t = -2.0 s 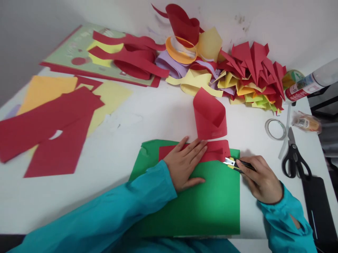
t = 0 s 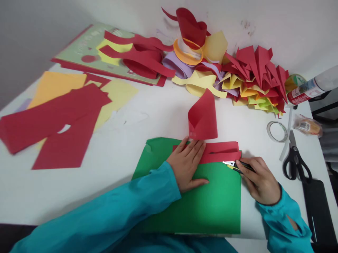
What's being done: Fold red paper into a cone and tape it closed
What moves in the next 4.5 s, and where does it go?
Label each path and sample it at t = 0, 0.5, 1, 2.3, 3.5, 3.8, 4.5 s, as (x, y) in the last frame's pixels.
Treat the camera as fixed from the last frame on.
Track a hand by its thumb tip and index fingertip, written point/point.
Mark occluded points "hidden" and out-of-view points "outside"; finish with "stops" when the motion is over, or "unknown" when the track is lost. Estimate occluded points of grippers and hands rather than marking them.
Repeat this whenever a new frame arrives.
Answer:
yellow and black utility knife: (236, 166) (237, 170) (235, 167) (230, 167) (227, 171) (241, 162) (252, 164)
left hand: (210, 183)/(205, 145) (210, 183)/(206, 145) (209, 182)/(210, 148) (210, 182)/(208, 146) (211, 182)/(206, 144) (210, 177)/(207, 146) (205, 164)/(206, 149)
right hand: (245, 175)/(235, 162) (248, 178)/(236, 165) (245, 177)/(234, 164) (240, 178)/(229, 165) (241, 181)/(229, 169) (252, 175)/(245, 162) (258, 172)/(251, 160)

